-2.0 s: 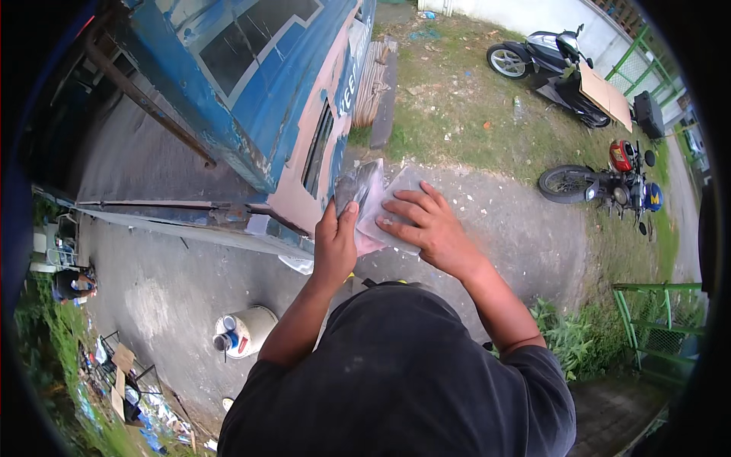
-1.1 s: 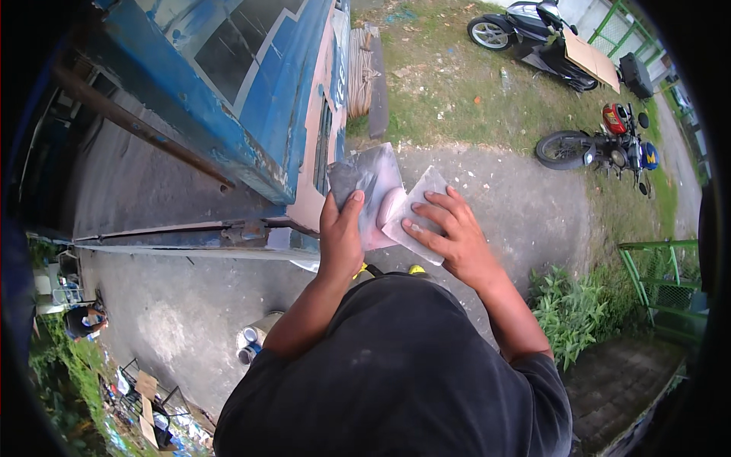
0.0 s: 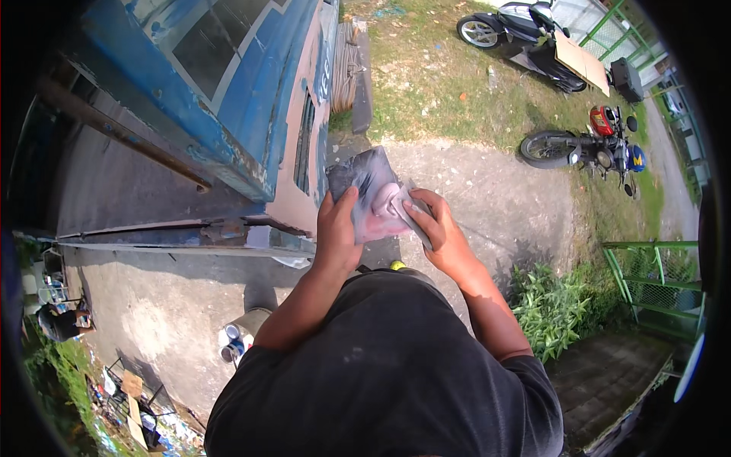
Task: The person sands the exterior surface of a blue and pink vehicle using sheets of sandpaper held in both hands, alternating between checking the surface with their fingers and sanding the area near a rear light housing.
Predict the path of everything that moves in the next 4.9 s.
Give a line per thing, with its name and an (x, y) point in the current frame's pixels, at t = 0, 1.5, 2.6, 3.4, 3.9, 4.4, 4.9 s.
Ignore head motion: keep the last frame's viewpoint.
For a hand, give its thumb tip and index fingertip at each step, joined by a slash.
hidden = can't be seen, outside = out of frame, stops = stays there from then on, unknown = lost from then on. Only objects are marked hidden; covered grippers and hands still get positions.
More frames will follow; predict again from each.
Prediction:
dark metal plate with pink filler: (369, 194) (399, 211) (385, 284) (381, 249) (376, 241) (368, 236) (375, 242)
gray metal filler spreader: (416, 222) (445, 252) (432, 244) (455, 272) (462, 281) (457, 273) (456, 283)
left hand: (354, 187)/(358, 175) (385, 209)/(386, 196) (364, 282)/(369, 263) (358, 247)/(371, 229) (352, 229)/(375, 221) (346, 234)/(367, 224) (352, 234)/(368, 226)
right hand: (418, 237)/(400, 210) (447, 250)/(431, 243) (421, 232)/(419, 225) (481, 282)/(489, 274) (459, 283)/(466, 277) (455, 275)/(463, 271) (456, 284)/(464, 281)

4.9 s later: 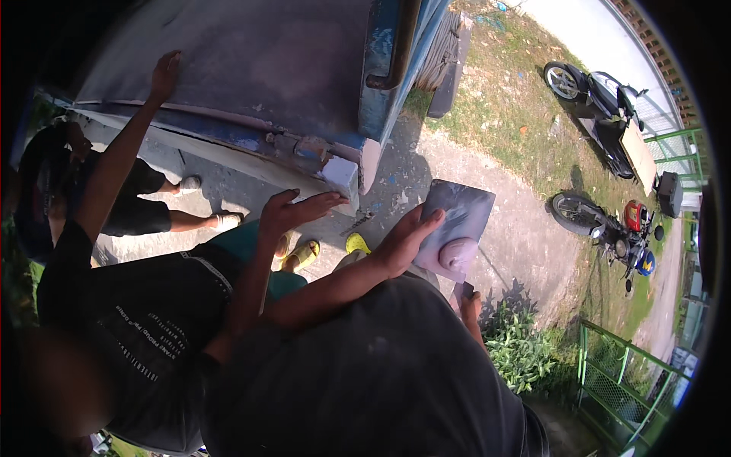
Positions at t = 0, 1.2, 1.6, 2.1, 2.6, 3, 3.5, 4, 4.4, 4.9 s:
dark metal plate with pink filler: (455, 228) (446, 236) (431, 226) (470, 243) (460, 258) (454, 245) (449, 186) (471, 170) (478, 165) (474, 176)
gray metal filler spreader: (463, 295) (461, 294) (467, 292) (368, 233) (320, 224) (397, 212) (512, 197) (482, 216) (529, 240) (498, 230)
left hand: (440, 211)/(451, 210) (432, 221)/(444, 216) (418, 213)/(425, 205) (452, 241)/(456, 228) (443, 254)/(449, 246) (438, 239)/(442, 223) (436, 174)/(439, 172) (468, 169)/(462, 165) (468, 155)/(464, 153) (460, 166)/(468, 159)
right hand: (463, 295)/(470, 295) (460, 296)/(464, 292) (466, 296)/(470, 292) (386, 238)/(376, 226) (335, 234)/(322, 222) (376, 239)/(365, 227) (524, 222)/(520, 194) (479, 247)/(472, 225) (518, 250)/(523, 226) (497, 238)/(500, 218)

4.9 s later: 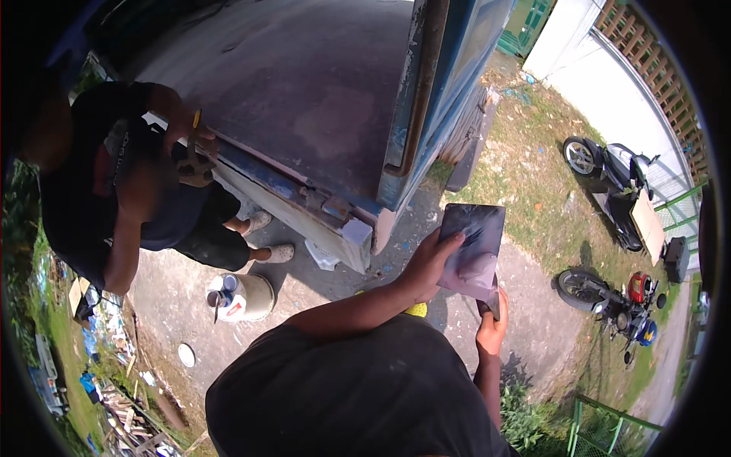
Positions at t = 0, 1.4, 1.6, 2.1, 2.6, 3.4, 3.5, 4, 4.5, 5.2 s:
dark metal plate with pink filler: (471, 249) (455, 253) (483, 230) (500, 174) (471, 184) (479, 160) (472, 189) (450, 261) (444, 279) (443, 278)
gray metal filler spreader: (490, 299) (509, 273) (533, 259) (537, 211) (523, 194) (519, 170) (516, 164) (483, 165) (429, 153) (417, 152)
left hand: (459, 239)/(467, 233) (440, 237)/(450, 239) (474, 222)/(474, 218) (498, 176)/(487, 168) (467, 176)/(460, 174) (482, 168)/(465, 163) (471, 197)/(458, 193) (447, 265)/(441, 265) (441, 283)/(436, 282) (441, 283)/(434, 283)
right hand: (488, 306)/(493, 288) (511, 296)/(514, 269) (534, 278)/(538, 250) (536, 231)/(534, 207) (520, 209)/(524, 184) (524, 180)/(515, 166) (524, 167)/(511, 157) (512, 154)/(479, 147) (428, 167)/(427, 148) (415, 155)/(415, 144)

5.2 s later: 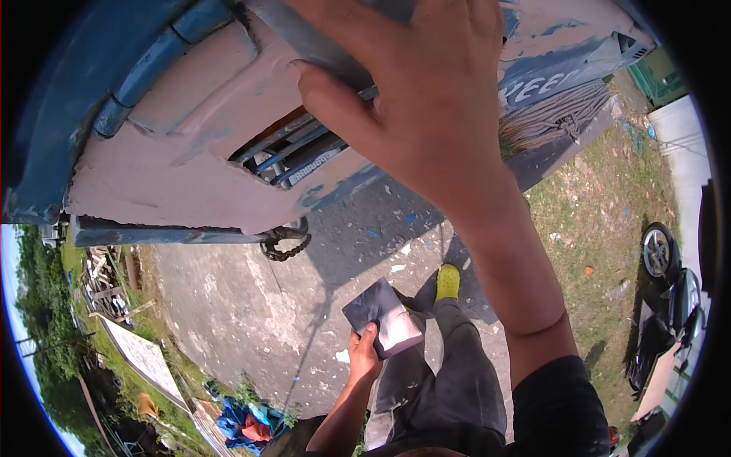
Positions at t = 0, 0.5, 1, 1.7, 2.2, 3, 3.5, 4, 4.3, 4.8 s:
dark metal plate with pink filler: (383, 319) (385, 318) (384, 318) (391, 311) (395, 314) (382, 259) (426, 215) (319, 222) (349, 272) (355, 287)
gray metal filler spreader: (337, 29) (366, 33) (390, 74) (412, 17) (379, 13) (470, 106) (551, 210) (502, 215) (454, 29) (451, 56)
left hand: (371, 326)/(368, 315) (372, 326)/(369, 315) (372, 324)/(371, 311) (378, 319)/(377, 306) (381, 321)/(382, 309) (347, 275)/(356, 242) (390, 224)/(381, 195) (357, 264)/(286, 243) (338, 302)/(305, 286) (337, 308)/(324, 289)
right hand: (339, 41)/outside (371, 47)/(339, 4) (371, 130)/(343, 70) (403, 43)/outside (376, 50)/outside (449, 182)/(442, 112) (551, 273)/(539, 216) (504, 283)/(486, 237) (428, 96)/(411, 34) (422, 110)/(407, 59)

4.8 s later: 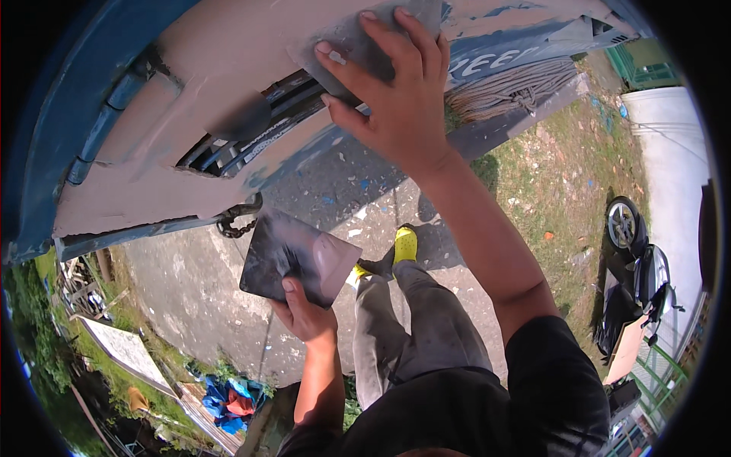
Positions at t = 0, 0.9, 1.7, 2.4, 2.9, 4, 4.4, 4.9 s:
dark metal plate with pink filler: (298, 259) (292, 168) (323, 221) (325, 222) (306, 230) (408, 156) (414, 120) (315, 208)
gray metal filler spreader: (368, 48) (394, 182) outside (386, 10) (368, 36) (491, 171) (474, 161) (433, 13)
left hand: (282, 279)/(272, 263) (283, 206)/(246, 176) (322, 237)/(298, 219) (311, 238)/(299, 219) (296, 245)/(273, 231) (370, 143)/(375, 126) (397, 161)/(366, 119) (295, 228)/(267, 215)
right hand: (341, 101)/(320, 59) (402, 257)/(372, 218) (390, 57)/(383, 12) (387, 36)/outside (352, 92)/(345, 42) (490, 224)/(478, 173) (471, 233)/(459, 182) (435, 79)/(446, 32)

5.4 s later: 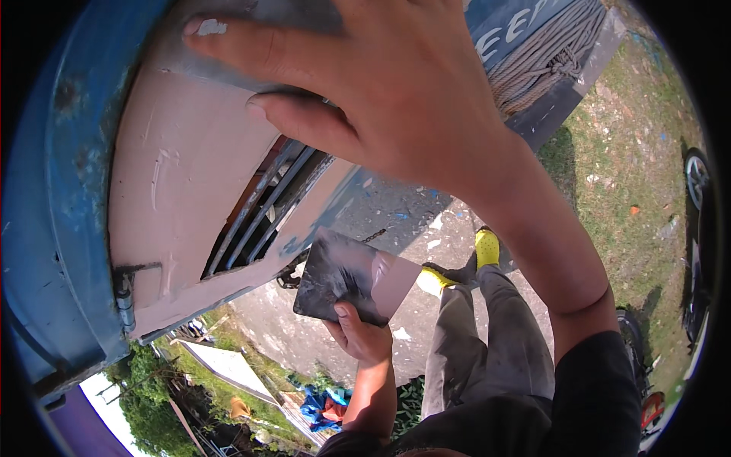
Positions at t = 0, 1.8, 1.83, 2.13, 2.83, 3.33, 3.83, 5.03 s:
dark metal plate with pink filler: (354, 278) (346, 306) (345, 307) (333, 316) (273, 363) (322, 438) outside outside
gray metal filler spreader: (268, 29) (338, 95) (331, 97) (348, 132) (294, 292) outside hidden outside
left hand: (337, 303)/(321, 282) (326, 330)/(318, 310) (327, 330)/(319, 309) (327, 343)/(313, 323) (259, 386)/(241, 362) (266, 427)/(291, 397) outside outside/(277, 434)
right hand: (328, 66)/(279, 27) (344, 163)/(305, 136) (334, 166)/(294, 139) (336, 185)/(316, 133) (294, 321)/(284, 266) outside unknown

